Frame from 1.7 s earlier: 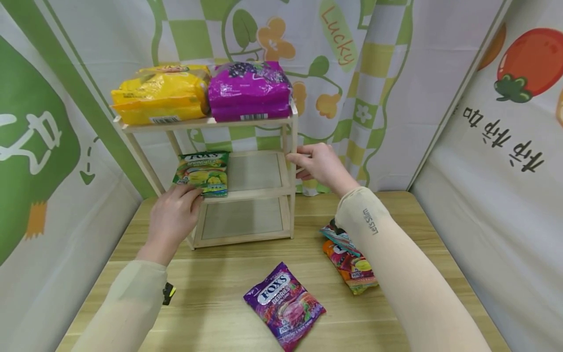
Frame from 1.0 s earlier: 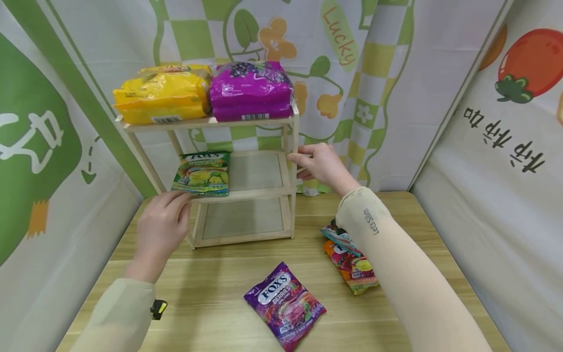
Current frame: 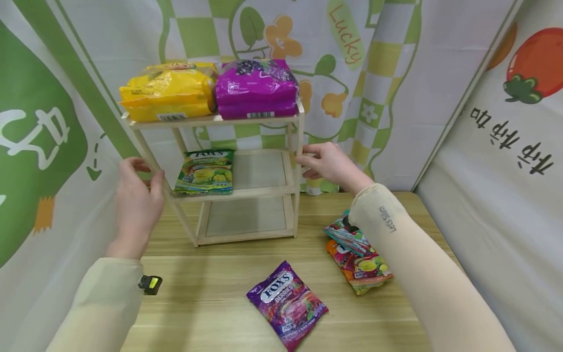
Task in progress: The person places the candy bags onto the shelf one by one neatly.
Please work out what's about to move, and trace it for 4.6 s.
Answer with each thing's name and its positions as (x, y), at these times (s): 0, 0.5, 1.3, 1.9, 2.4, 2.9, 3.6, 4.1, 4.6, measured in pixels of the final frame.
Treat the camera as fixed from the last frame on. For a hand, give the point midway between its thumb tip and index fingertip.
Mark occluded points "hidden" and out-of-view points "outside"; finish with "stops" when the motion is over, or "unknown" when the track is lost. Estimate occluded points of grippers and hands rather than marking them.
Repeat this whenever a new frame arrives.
right hand: (290, 154) (314, 161) (345, 185) (356, 198) (364, 207) (368, 209) (357, 223) (358, 228) (358, 231)

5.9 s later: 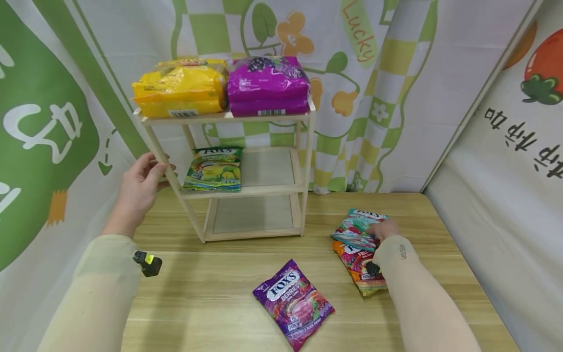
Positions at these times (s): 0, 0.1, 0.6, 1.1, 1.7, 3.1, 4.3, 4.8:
teal Fox's Mint Blossom candy bag: (359, 229) (359, 229) (360, 226) (358, 223) (354, 217) (349, 224) (339, 232) (332, 234)
right hand: (365, 228) (364, 228) (362, 223) (358, 215) (354, 209) (351, 214) (341, 219) (334, 221)

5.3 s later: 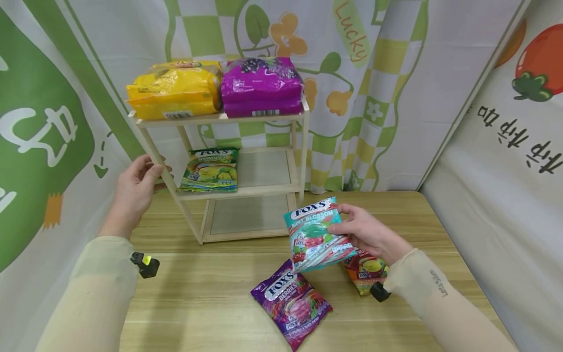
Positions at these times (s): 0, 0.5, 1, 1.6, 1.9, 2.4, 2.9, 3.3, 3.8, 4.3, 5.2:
teal Fox's Mint Blossom candy bag: (318, 235) (308, 236) (296, 235) (284, 228) (281, 221) (276, 213) (273, 208) (270, 206) (268, 205) (266, 203) (265, 199)
right hand: (320, 221) (310, 222) (298, 220) (288, 213) (286, 208) (281, 201) (280, 197) (278, 195) (277, 194) (277, 192) (283, 191)

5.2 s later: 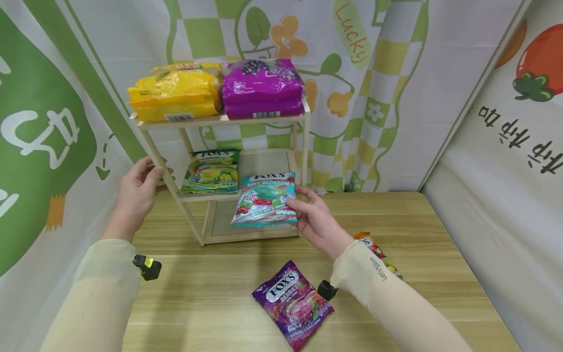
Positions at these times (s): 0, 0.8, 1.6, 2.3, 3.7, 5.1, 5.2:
teal Fox's Mint Blossom candy bag: (266, 200) (267, 195) (268, 192) (266, 190) (266, 191) (265, 187) (265, 186)
right hand: (284, 192) (284, 196) (278, 202) (273, 203) (269, 204) (270, 198) (270, 197)

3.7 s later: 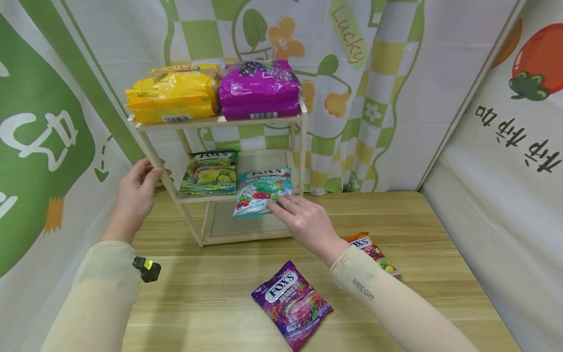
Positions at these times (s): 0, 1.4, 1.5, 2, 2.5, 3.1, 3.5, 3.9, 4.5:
teal Fox's Mint Blossom candy bag: (264, 192) (263, 187) (263, 186) (264, 183) (264, 179) (264, 175) (264, 173) stops
right hand: (267, 205) (268, 198) (268, 197) (268, 195) (271, 192) (270, 187) (269, 186) (268, 185) (260, 187)

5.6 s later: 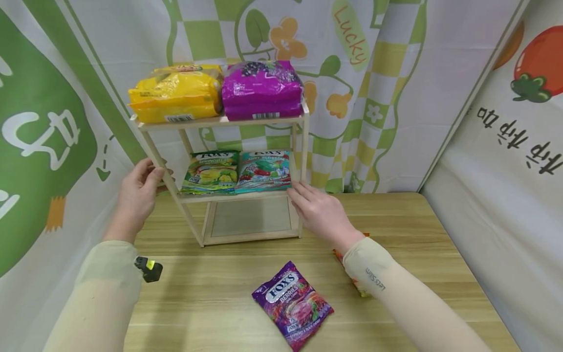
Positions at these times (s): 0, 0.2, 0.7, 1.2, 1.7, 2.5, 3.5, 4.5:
left hand: (160, 164) (160, 164) (160, 164) (161, 164) (161, 165) (160, 174) (238, 260) (257, 296)
right hand: (282, 195) (291, 190) (298, 174) (296, 162) stops

